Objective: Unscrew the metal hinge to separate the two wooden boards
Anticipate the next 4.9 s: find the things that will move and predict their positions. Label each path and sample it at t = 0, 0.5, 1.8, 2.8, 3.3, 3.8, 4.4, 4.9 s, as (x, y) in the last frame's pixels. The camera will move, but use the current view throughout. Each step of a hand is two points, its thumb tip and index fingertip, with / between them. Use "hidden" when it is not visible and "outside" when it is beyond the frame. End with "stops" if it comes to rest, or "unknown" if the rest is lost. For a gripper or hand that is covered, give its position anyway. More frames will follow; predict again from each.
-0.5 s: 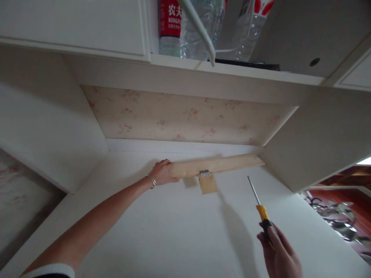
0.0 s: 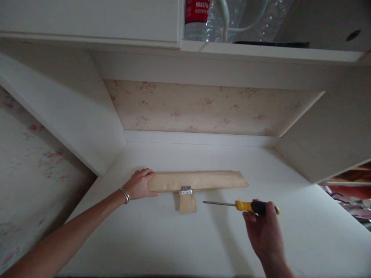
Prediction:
hinged wooden boards: (191, 181) (183, 181) (180, 187) stops
yellow and black screwdriver: (243, 206) (213, 194) (187, 194) (177, 193) (173, 187) (172, 186) (175, 184) (175, 187)
left hand: (156, 195)/(158, 176) (151, 193)/(153, 177) (176, 193)/(176, 198) (175, 194)/(175, 201) stops
right hand: (269, 204)/(261, 204) (231, 188)/(224, 187) (192, 191)/(193, 186) (175, 186)/(179, 183) (170, 183)/(172, 174) (164, 178)/(177, 167) (169, 182)/(176, 167) (173, 176)/(179, 168)

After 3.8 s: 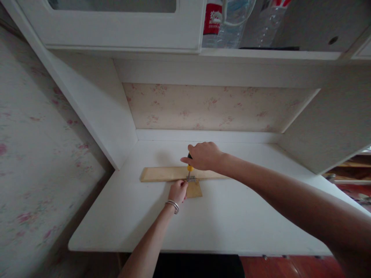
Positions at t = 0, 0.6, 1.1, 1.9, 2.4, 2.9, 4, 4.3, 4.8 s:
right hand: (184, 159)/(192, 153) (188, 163)/(191, 153) (191, 158)/(194, 154) (193, 165)/(187, 155) (190, 158)/(189, 153) (192, 158)/(190, 155) (190, 159)/(184, 151) (189, 159)/(188, 152) (191, 156)/(189, 153)

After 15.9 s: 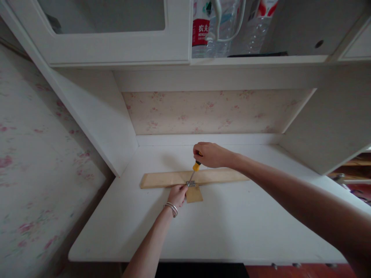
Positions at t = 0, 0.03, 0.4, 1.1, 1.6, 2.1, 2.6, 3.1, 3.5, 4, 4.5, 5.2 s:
yellow and black screwdriver: (196, 167) (196, 166) (196, 168) (196, 166) (196, 166) (195, 162) (192, 156) (194, 155) (191, 155) (195, 158) (194, 156) (213, 164)
right hand: (196, 156)/(196, 156) (197, 157)/(195, 155) (196, 159)/(195, 158) (198, 158)/(196, 157) (197, 158)/(196, 155) (197, 154)/(193, 152) (198, 149)/(191, 148) (194, 148)/(192, 148) (199, 150)/(188, 148) (190, 149)/(192, 147) (200, 151)/(192, 147) (225, 162)/(225, 161)

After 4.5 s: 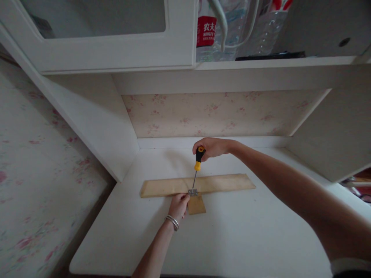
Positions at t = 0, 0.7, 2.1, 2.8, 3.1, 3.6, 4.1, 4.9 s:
yellow and black screwdriver: (198, 166) (218, 174) (230, 208) (237, 201) (218, 183) (209, 182) (198, 181) (199, 181)
left hand: (190, 195)/(191, 201) (185, 195)/(187, 198) (157, 164)/(155, 168) (165, 187)/(164, 188) (187, 201)/(185, 200) (192, 194)/(192, 201) stops
right hand: (204, 161)/(195, 156) (231, 173)/(230, 171) (249, 218)/(246, 212) (257, 186)/(250, 184) (237, 168)/(227, 172) (221, 170)/(214, 173) (196, 176)/(193, 182) (201, 167)/(195, 179)

